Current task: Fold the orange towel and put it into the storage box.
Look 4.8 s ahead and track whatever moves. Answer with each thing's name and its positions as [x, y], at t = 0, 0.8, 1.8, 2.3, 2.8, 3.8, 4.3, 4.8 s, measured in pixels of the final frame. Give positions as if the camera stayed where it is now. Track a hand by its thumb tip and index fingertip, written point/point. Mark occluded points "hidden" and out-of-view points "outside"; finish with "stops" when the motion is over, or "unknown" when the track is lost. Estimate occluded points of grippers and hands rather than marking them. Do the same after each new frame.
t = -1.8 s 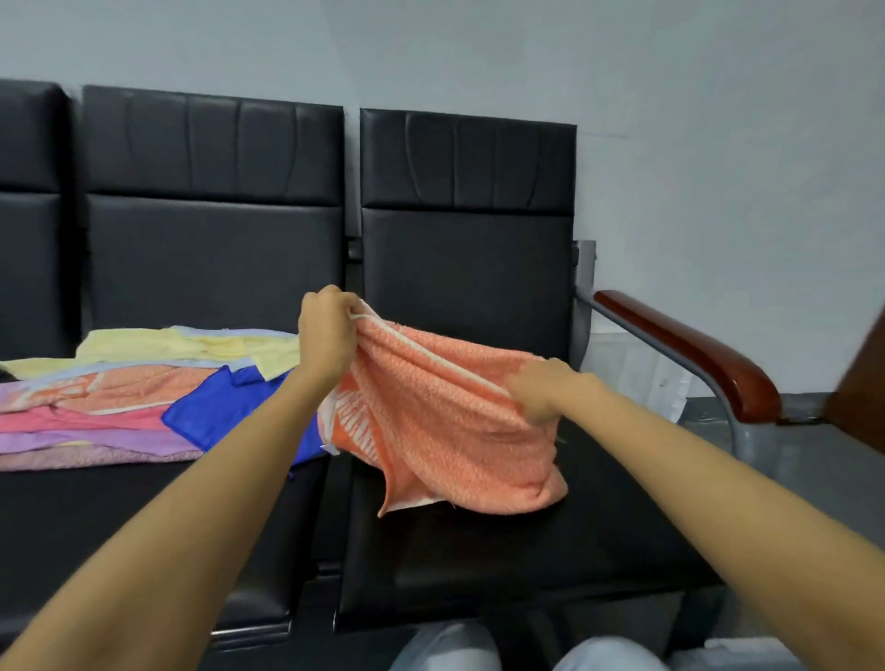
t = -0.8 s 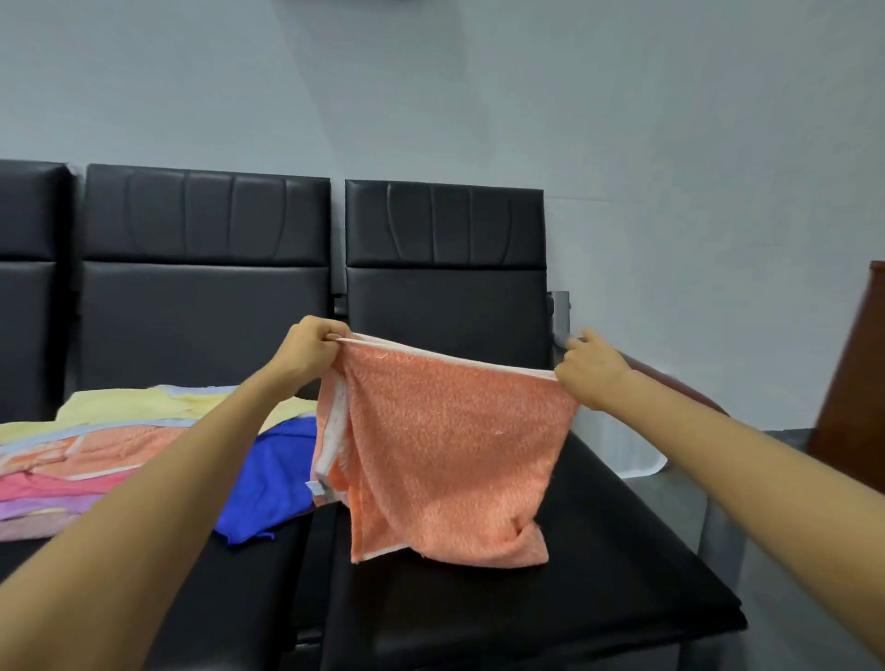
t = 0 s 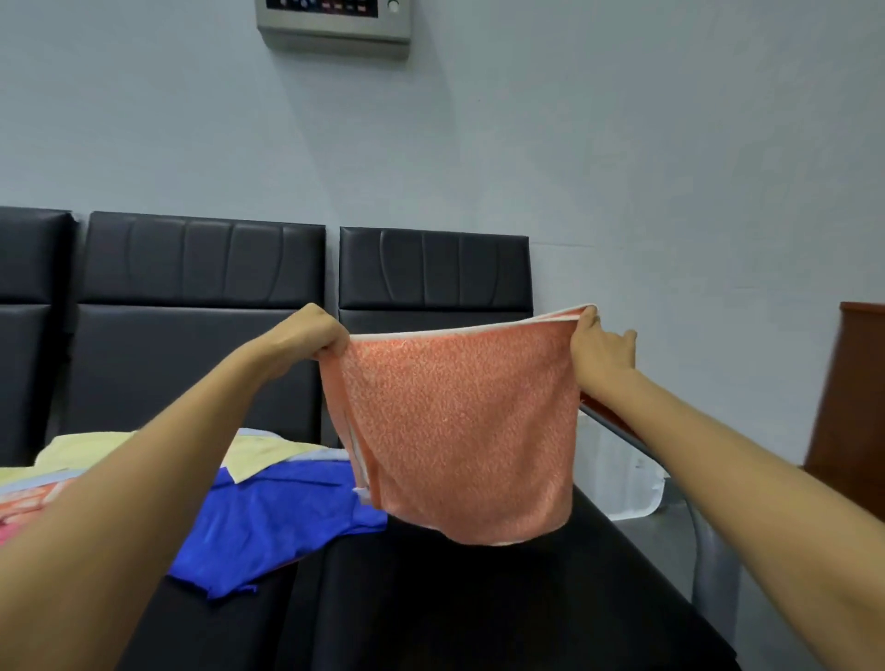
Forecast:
orange towel with white trim: [463, 429] [444, 467] [479, 615] [475, 590] [468, 593] [460, 609] [502, 604] [513, 603]
left hand: [331, 350]/[325, 336] [322, 339]/[343, 348] [358, 526]/[366, 536] [394, 530]/[375, 527] [383, 529]/[363, 517] [463, 463]/[446, 450] [463, 518]/[471, 495] [502, 559]/[494, 535]
right hand: [589, 353]/[598, 302] [591, 346]/[583, 353] [592, 569]/[603, 550] [587, 536]/[577, 517] [567, 544]/[555, 497] [462, 522]/[452, 525] [528, 563]/[531, 562] [553, 593]/[569, 575]

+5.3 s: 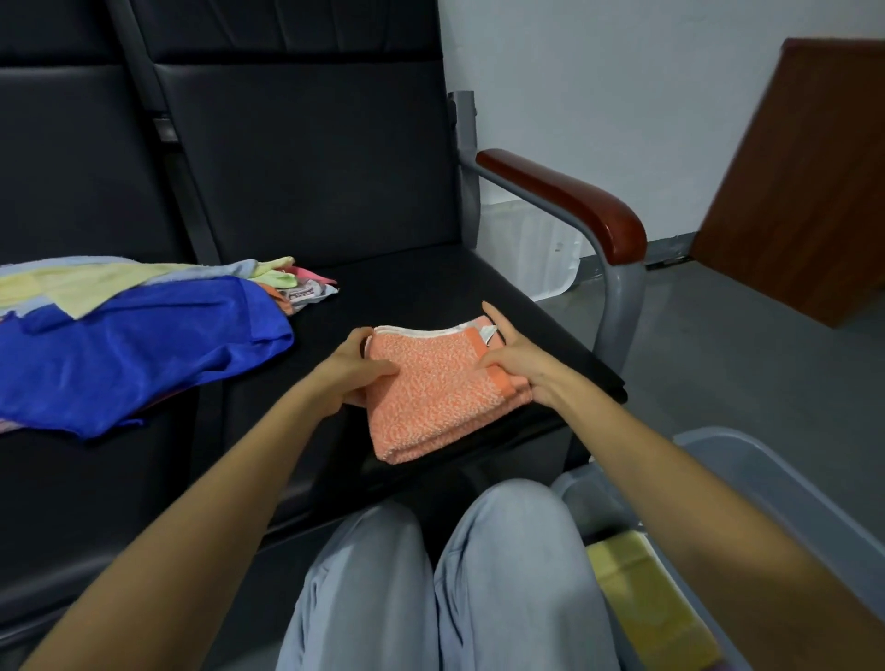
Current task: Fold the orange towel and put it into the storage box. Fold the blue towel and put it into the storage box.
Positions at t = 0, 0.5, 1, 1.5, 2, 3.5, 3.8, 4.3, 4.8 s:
orange towel with white trim: [440, 387] [712, 494] outside outside outside hidden hidden hidden hidden
royal blue towel: [131, 349] [131, 349] [131, 349] [131, 349] [131, 349] [131, 349] [124, 343] [202, 390] [344, 377]
left hand: [400, 364]/[379, 330] [658, 457]/[666, 431] [700, 642]/[685, 642] [657, 660]/[647, 660] [646, 647]/[623, 634] [169, 404]/[144, 375] [122, 369]/[120, 377] [280, 350]/[274, 359] [361, 372]/[361, 375]
right hand: [470, 375]/[474, 307] [769, 509]/[757, 476] outside outside outside [241, 383]/[240, 362] [229, 375]/[229, 376] [271, 356]/[251, 364] [471, 327]/[474, 323]

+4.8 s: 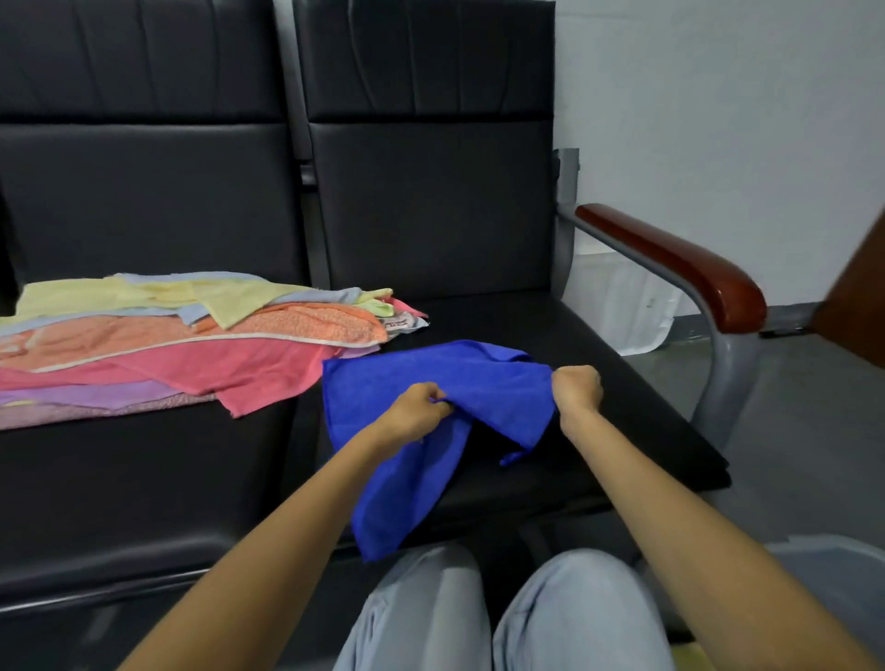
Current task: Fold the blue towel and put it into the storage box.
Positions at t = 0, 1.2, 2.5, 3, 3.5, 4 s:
royal blue towel: [429, 408] [460, 398] [477, 417] [466, 412] stops
left hand: [446, 406]/[446, 409] [390, 423]/[400, 423] [381, 385]/[378, 381] [355, 385]/[333, 379] [346, 400]/[334, 393] [359, 381]/[349, 394]
right hand: [557, 377]/[560, 373] [596, 408]/[587, 417] [592, 360]/[592, 379] [570, 375]/[591, 348] [572, 380]/[586, 364] [572, 380]/[587, 375]

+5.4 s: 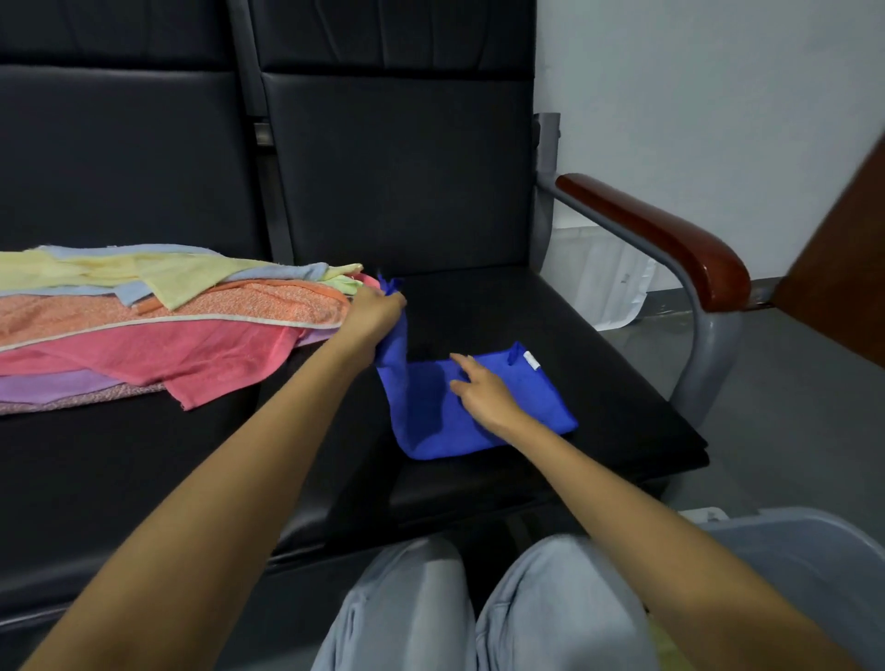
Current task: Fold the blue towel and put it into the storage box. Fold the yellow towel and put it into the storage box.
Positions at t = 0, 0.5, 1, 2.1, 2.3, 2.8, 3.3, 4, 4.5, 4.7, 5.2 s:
royal blue towel: [442, 408] [514, 399] [518, 397] [871, 572] outside outside outside outside outside stops
left hand: [401, 296]/[400, 303] [484, 356]/[491, 337] [494, 375]/[492, 356] [715, 485]/[732, 479] [771, 585]/[799, 600] outside [754, 613]/[755, 620] [650, 637]/[640, 628] [701, 515]/[698, 511] [611, 407]/[609, 409] [284, 345]/[278, 325]
right hand: [453, 378]/[453, 353] [537, 358]/[536, 374] [552, 380]/[566, 381] [852, 536]/[868, 545] outside outside outside outside [750, 564]/[743, 556] [662, 433]/[648, 438] [329, 355]/[326, 348]

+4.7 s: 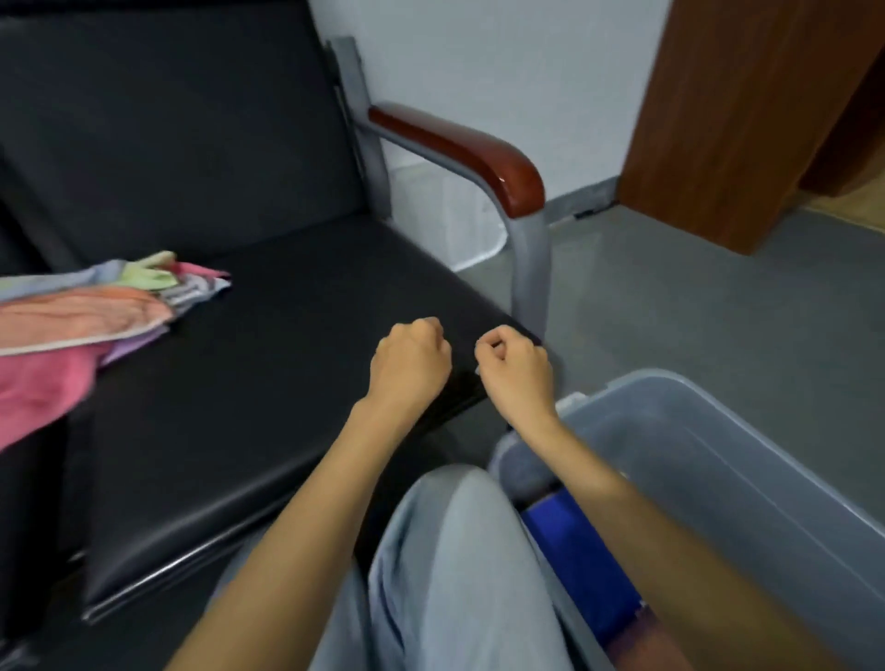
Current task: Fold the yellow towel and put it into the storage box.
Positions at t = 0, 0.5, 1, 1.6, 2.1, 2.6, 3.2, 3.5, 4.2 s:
pale yellow towel: outside outside outside outside [40, 427] [300, 330] [321, 347] [311, 347] [295, 352]
left hand: [431, 332]/[436, 335] [60, 370]/[50, 349] outside [92, 360]/[107, 366] outside [334, 363]/[341, 324] [301, 354]/[300, 349] [278, 320]/[285, 316] [290, 304]/[278, 298]
right hand: [482, 343]/[474, 351] [125, 366]/[124, 359] [28, 343]/[27, 318] [174, 305]/[160, 309] unknown

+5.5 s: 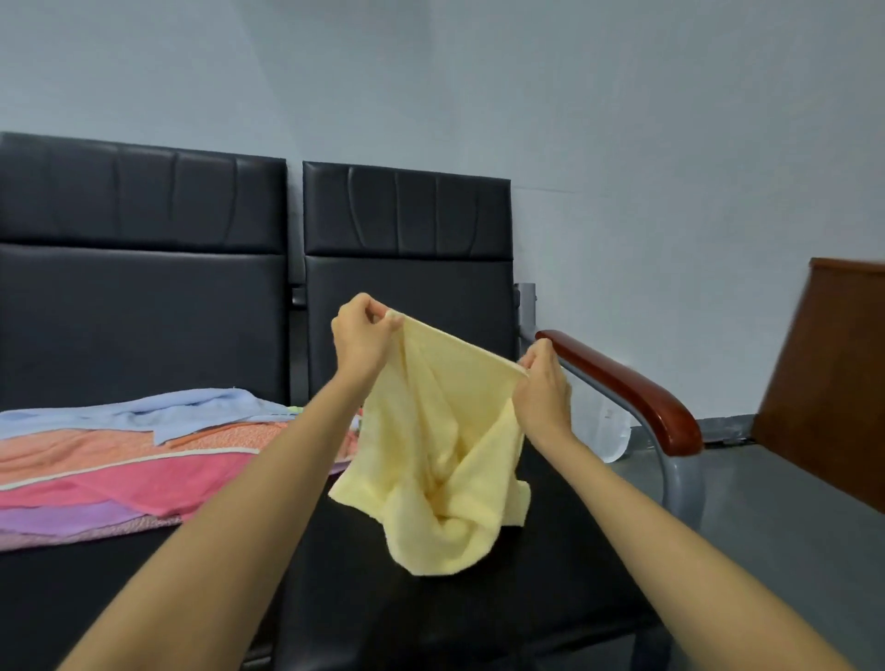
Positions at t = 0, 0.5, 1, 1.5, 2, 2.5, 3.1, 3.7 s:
pale yellow towel: [440, 443] [419, 415] [357, 462] [383, 456] [427, 505] [427, 507] [412, 485] [417, 417]
left hand: [396, 312]/[387, 320] [275, 295]/[270, 299] [381, 327]/[369, 333] [329, 329]/[325, 337] [361, 370]/[364, 397] [427, 408]/[429, 423] [369, 346]/[388, 357] [375, 355]/[386, 337]
right hand: [530, 363]/[522, 366] [609, 397]/[598, 409] [481, 427]/[464, 427] [453, 409]/[450, 421] [485, 406]/[479, 413] [492, 448]/[496, 445] [457, 441]/[475, 463] [468, 290]/[454, 297]

